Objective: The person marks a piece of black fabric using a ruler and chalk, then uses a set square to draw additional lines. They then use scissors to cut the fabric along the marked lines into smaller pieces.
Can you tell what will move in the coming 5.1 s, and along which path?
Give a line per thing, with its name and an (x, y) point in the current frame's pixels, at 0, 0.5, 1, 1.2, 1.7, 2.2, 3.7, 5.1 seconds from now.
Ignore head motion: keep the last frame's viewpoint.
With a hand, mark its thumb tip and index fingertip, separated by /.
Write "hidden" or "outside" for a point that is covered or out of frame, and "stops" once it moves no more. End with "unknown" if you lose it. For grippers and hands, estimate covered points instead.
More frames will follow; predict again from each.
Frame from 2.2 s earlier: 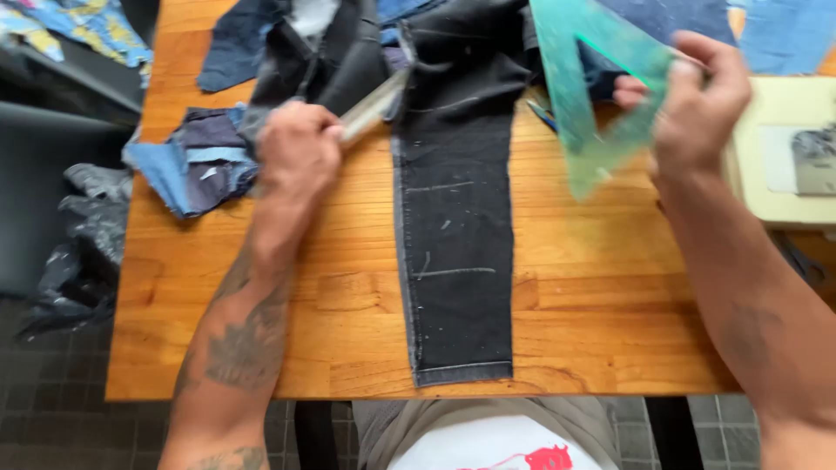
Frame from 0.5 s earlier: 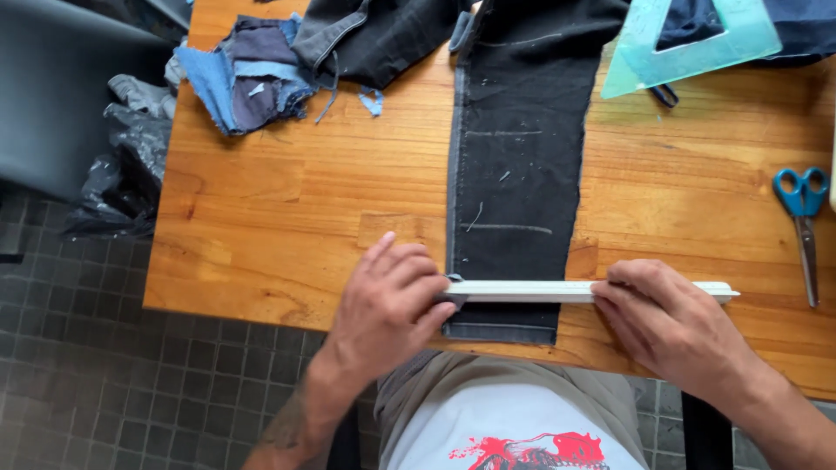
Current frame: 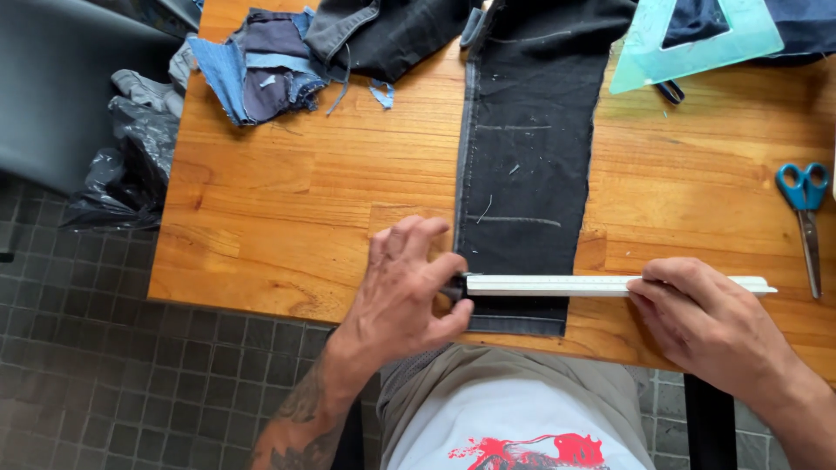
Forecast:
black fabric piece: (525, 159) (525, 159) (525, 159) (525, 159) (525, 159) (525, 159) (525, 159) (528, 177)
white ruler: (617, 286) (595, 295) (571, 301) (571, 300) (574, 294) (573, 290) (563, 289) (575, 163)
small peach chalk stick: hidden hidden hidden hidden hidden hidden (545, 264) (578, 143)
small curled denim strip: (455, 286) (430, 291) (409, 280) (410, 295) (387, 282) (364, 269) stops
left hand: (468, 305)/(454, 270) (452, 321)/(447, 260) (438, 313)/(428, 290) (415, 300)/(407, 296) (383, 268)/(376, 266) (551, 359)/(530, 295) (560, 356)/(542, 294) (531, 357)/(530, 344)
right hand: (638, 297)/(637, 287) (611, 306)/(613, 295) (587, 310)/(587, 299) (586, 309)/(587, 298) (589, 304)/(590, 292) (590, 301)/(589, 290) (549, 266)/(539, 262) (575, 161)/(566, 153)

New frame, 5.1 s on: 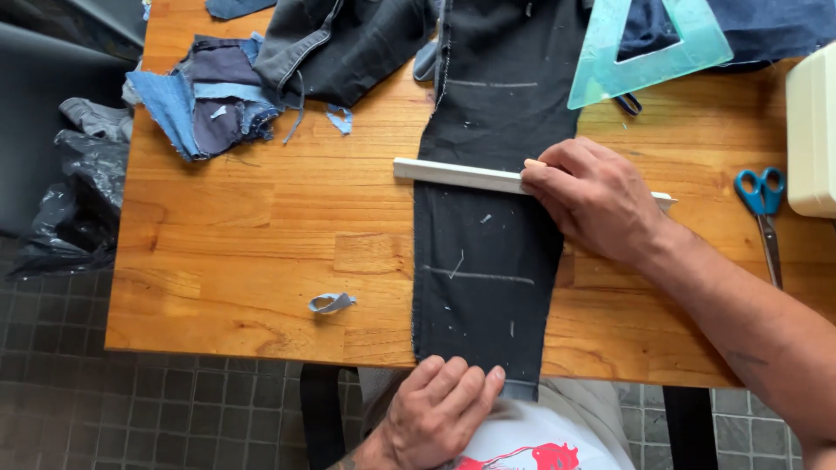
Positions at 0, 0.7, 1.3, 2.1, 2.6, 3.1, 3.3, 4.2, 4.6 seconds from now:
black fabric piece: (491, 196) (497, 166) (497, 166) (497, 166) (497, 166) (497, 166) (497, 166) (495, 205) (496, 261)
white ruler: (533, 184) (535, 188) (543, 180) (541, 180) (541, 186) (542, 186) (543, 181) (550, 176) (550, 181)
small peach chalk stick: (534, 164) (536, 170) (545, 169) (535, 164) (522, 170) (526, 155) (553, 144) (556, 156) (555, 160)
left hand: (501, 384)/(499, 371) (401, 198)/(397, 161) (410, 184)/(408, 170) (411, 184)/(414, 173) (411, 186)/(414, 174) (410, 186)/(413, 173) (412, 182)/(412, 170) (499, 357)/(489, 375) (492, 435)/(482, 439)
right hand: (533, 182)/(524, 175) (532, 191)/(526, 179) (540, 191)/(535, 177) (548, 166)/(539, 161) (533, 169)/(523, 169) (540, 157)/(534, 152) (566, 153)/(566, 144) (553, 177)/(549, 173) (549, 180)/(546, 177)

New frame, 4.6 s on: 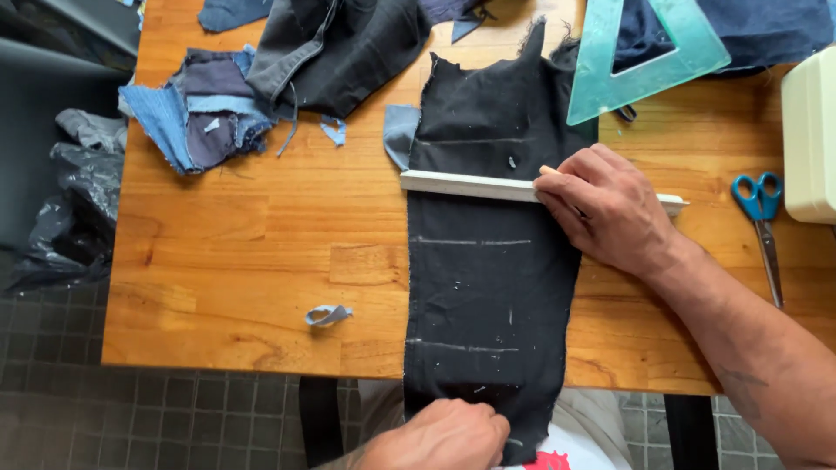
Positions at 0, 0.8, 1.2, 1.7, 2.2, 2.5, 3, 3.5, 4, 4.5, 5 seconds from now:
black fabric piece: (494, 268) (489, 253) (489, 253) (489, 253) (489, 253) (489, 253) (489, 253) (489, 253) (496, 258) (491, 239) (573, 268)
white ruler: (542, 192) (528, 207) (521, 201) (502, 186) (498, 178) (499, 180) (503, 180) (512, 179) (653, 216) (730, 219) (764, 240)
green set square: (637, 42) (637, 42) (637, 42) (637, 42) (637, 42) (637, 42) (637, 42) (637, 42) (637, 42) (637, 42) (649, 8)
small peach chalk stick: (547, 171) (533, 191) (529, 190) (523, 188) (494, 178) (492, 190) (489, 181) (516, 166) hidden hidden hidden
grey-blue denim scrap: (400, 134) (400, 134) (306, 108) (294, 136) stops
left hand: (490, 445)/(480, 449) (384, 223)/(389, 183) (312, 123)/(301, 85) (388, 221)/(377, 206) (389, 218)/(379, 207) (388, 220)/(379, 210) (388, 219)/(379, 210) (391, 212)/(385, 208) (491, 238)/(512, 156) (475, 194)/(480, 95) (616, 55)/(624, 70)
right hand: (541, 191)/(539, 188) (530, 212)/(525, 207) (525, 210)/(521, 205) (519, 210)/(512, 199) (508, 187)/(493, 164) (498, 186)/(494, 191) (498, 181)/(493, 181) (532, 173)/(526, 166) (628, 214)/(633, 210) (714, 199)/(729, 200) (754, 209)/(759, 224)

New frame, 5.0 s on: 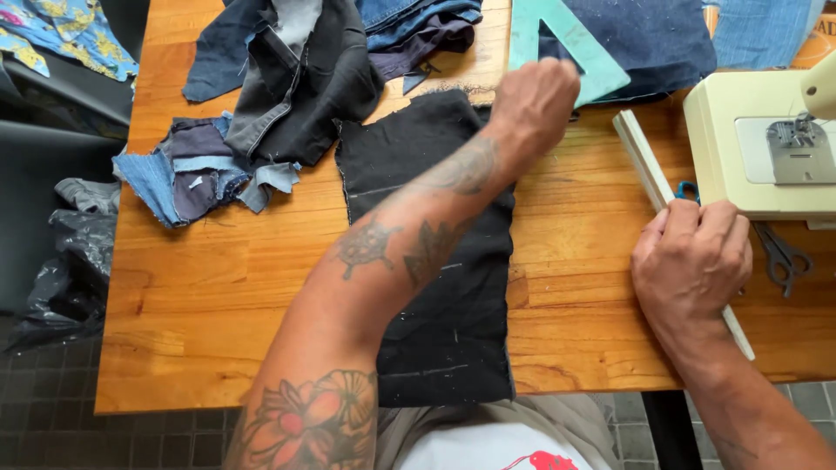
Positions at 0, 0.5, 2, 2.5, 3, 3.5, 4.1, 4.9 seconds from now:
white ruler: (683, 235) (656, 211) stops
green set square: (559, 50) (380, 155) (395, 221) (397, 225) (401, 227) stops
small peach chalk stick: hidden (576, 208) (490, 148) (493, 152) stops
left hand: (544, 89)/(553, 100) (373, 212)/(375, 202) (429, 258)/(407, 170) (429, 266)/(410, 178) (435, 272)/(411, 185) stops
right hand: (677, 209)/(682, 221) (577, 228)/(565, 208) (474, 244)/(481, 152) (476, 243)/(483, 156) stops

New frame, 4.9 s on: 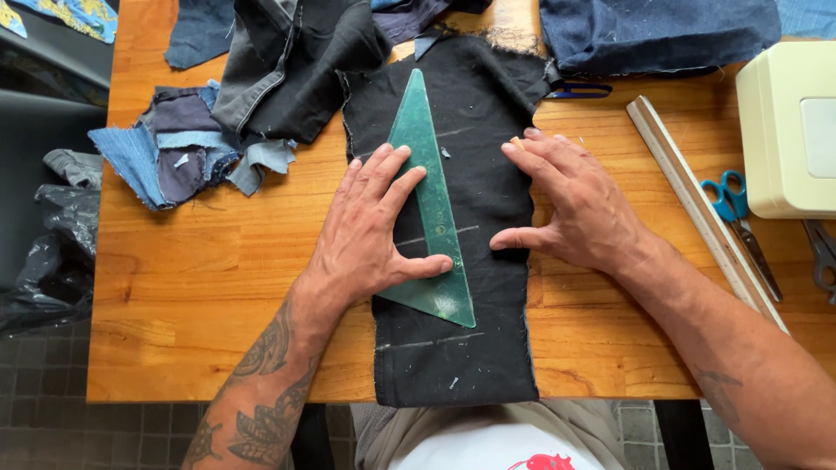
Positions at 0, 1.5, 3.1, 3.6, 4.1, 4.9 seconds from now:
black fabric piece: (468, 242) (468, 242) (468, 242) (461, 225) (451, 198) (450, 190)
green set square: (411, 219) (403, 222) (392, 203) (392, 203) (392, 203) (403, 204)
small peach chalk stick: (515, 141) (487, 231) (497, 125) hidden hidden hidden
left hand: (449, 268)/(423, 173) (449, 269)/(420, 174) (398, 135)/(382, 101) (372, 38)/(364, 34) (449, 73)/outside (445, 297)/(451, 231)
right hand: (490, 245)/(504, 146) (496, 236)/(477, 222) (490, 132)/(487, 121) (514, 47)/(495, 28) unknown

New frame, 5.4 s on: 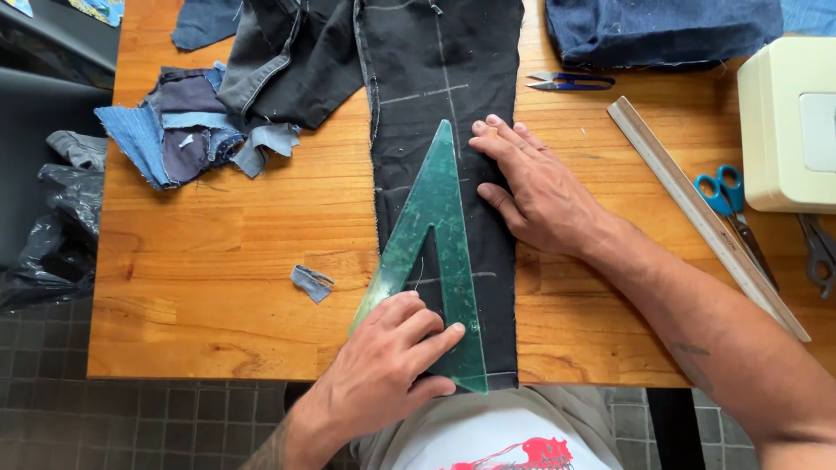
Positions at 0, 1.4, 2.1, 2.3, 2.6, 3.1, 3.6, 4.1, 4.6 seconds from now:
small peach chalk stick: hidden (507, 123) hidden hidden hidden (451, 103) (456, 142) (462, 167) (464, 208)
left hand: (460, 389)/(458, 328) (456, 336)/(445, 205) stops
right hand: (483, 188)/(473, 144) (484, 191)/(485, 133) (492, 347)/(490, 346) (487, 370)/(489, 373) (475, 352)/(487, 349) (451, 112)/(454, 109) (456, 147)/(466, 142) (462, 180)/(471, 175) (468, 213)/(476, 212)

